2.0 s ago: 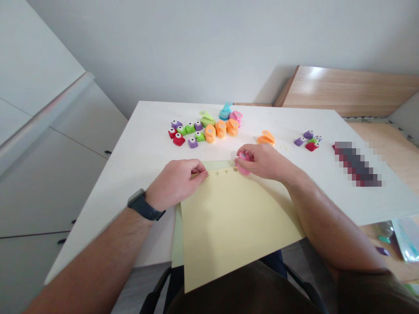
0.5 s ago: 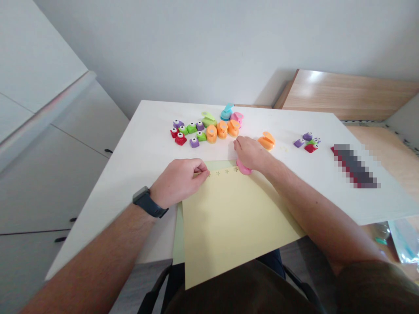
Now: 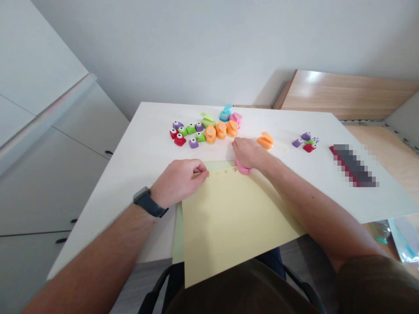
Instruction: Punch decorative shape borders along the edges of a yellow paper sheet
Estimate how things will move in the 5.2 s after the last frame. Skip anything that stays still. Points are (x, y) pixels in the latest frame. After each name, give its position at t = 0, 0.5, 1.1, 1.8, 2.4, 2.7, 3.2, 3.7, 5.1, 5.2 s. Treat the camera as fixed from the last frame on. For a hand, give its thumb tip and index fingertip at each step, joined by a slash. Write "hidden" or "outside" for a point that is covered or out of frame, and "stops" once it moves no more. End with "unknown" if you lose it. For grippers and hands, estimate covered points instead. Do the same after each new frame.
yellow paper sheet: (234, 219) (234, 220) (233, 221) (233, 221) (234, 221) (234, 222) (233, 227) (233, 229) (235, 233) (236, 233)
pink lever craft punch: (243, 168) (243, 168) (243, 164) (246, 153) (255, 150) (255, 150) (257, 147) stops
left hand: (208, 172)/(205, 176) (208, 172)/(205, 176) (208, 173)/(205, 176) (208, 173)/(205, 177) (209, 174)/(205, 178) (212, 176)/(207, 180) (211, 179)/(205, 183) (211, 185)/(206, 189) (208, 187)/(203, 190) (208, 187)/(203, 190)

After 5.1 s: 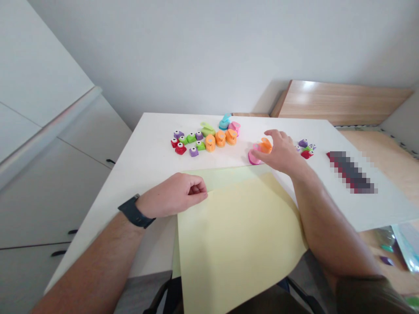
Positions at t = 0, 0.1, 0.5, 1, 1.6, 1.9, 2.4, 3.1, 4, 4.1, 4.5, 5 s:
yellow paper sheet: (236, 242) (236, 242) (235, 243) (237, 255) (237, 252) (236, 249) (236, 248) (234, 236) (237, 230) stops
pink lever craft punch: (255, 155) (255, 154) (250, 143) stops
orange lever craft punch: (265, 146) (265, 146) (257, 138) (257, 139) (257, 139) (257, 139) (257, 139) (257, 139) (257, 139) (258, 139) (260, 137) (259, 135)
left hand: (208, 195)/(203, 199) (208, 195)/(203, 199) (208, 196)/(202, 200) (210, 201)/(205, 204) (210, 199)/(204, 204) (210, 199)/(204, 204) (210, 197)/(205, 201) (209, 183)/(205, 187) (207, 181)/(203, 185) stops
right hand: (255, 151)/(262, 138) (252, 155)/(261, 138) (254, 145)/(259, 140) (251, 183)/(249, 173) (251, 185)/(250, 167) (276, 167)/(274, 160) (292, 158)/(289, 154) (281, 150)/(278, 142) (248, 145)/(256, 134) (247, 144)/(255, 134) (255, 141)/(260, 129) (231, 140)/(232, 129)

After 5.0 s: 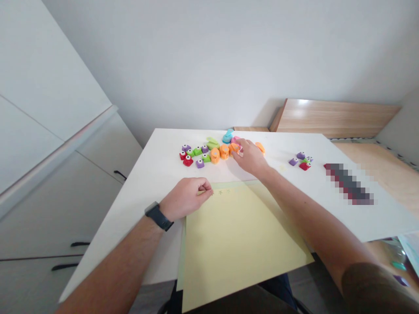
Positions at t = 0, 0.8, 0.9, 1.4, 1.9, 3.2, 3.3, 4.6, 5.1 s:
orange lever craft punch: (234, 150) (250, 161) (251, 165) (251, 169) (252, 173) stops
right hand: (234, 152)/(235, 142) (254, 163)/(254, 155) (255, 166)/(256, 158) (255, 170)/(255, 164) (254, 173)/(256, 167) (253, 176)/(255, 170) (253, 176)/(255, 170) (264, 177)/(254, 174) (252, 176)/(251, 168)

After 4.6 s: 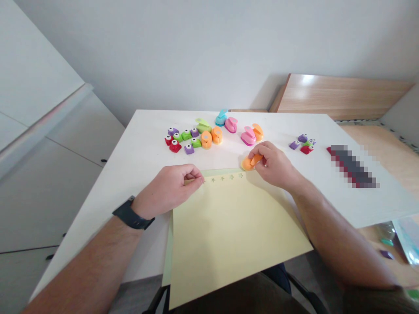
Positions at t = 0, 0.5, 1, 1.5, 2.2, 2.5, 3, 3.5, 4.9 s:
right hand: (260, 163)/(250, 160) (247, 163)/(246, 153) (252, 161)/(249, 148) (253, 164)/(244, 152) (254, 166)/(243, 154) (254, 165)/(243, 153) (254, 165)/(244, 154) (254, 166)/(243, 155) (253, 173)/(239, 161)

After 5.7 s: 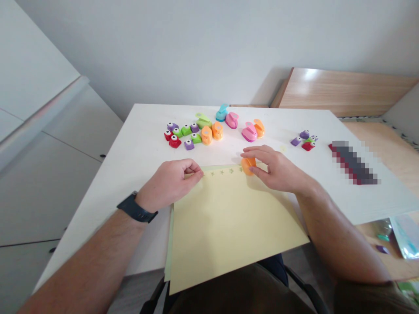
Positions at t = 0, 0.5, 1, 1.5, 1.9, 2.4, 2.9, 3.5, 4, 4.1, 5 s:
right hand: (254, 168)/(241, 157) (254, 168)/(241, 156) (256, 148)/(250, 143) (246, 130)/(245, 133) (238, 137)/(237, 142) (240, 141)/(237, 145) (240, 143)/(237, 146) (240, 144)/(237, 147) (240, 138)/(243, 152) (239, 138)/(245, 154) (246, 137)/(256, 153)

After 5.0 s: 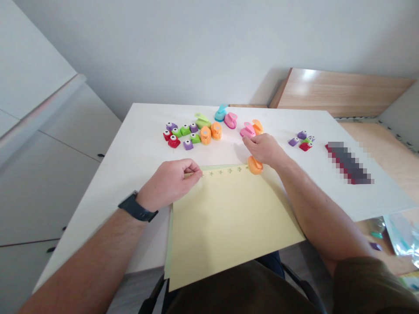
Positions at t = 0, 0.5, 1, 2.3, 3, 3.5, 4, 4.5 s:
right hand: (244, 138)/(254, 153) (244, 139)/(256, 153) (244, 139)/(253, 154) (249, 131)/(254, 152) (246, 138)/(249, 152) (245, 142)/(247, 151) (245, 147)/(245, 151) (244, 146)/(246, 151)

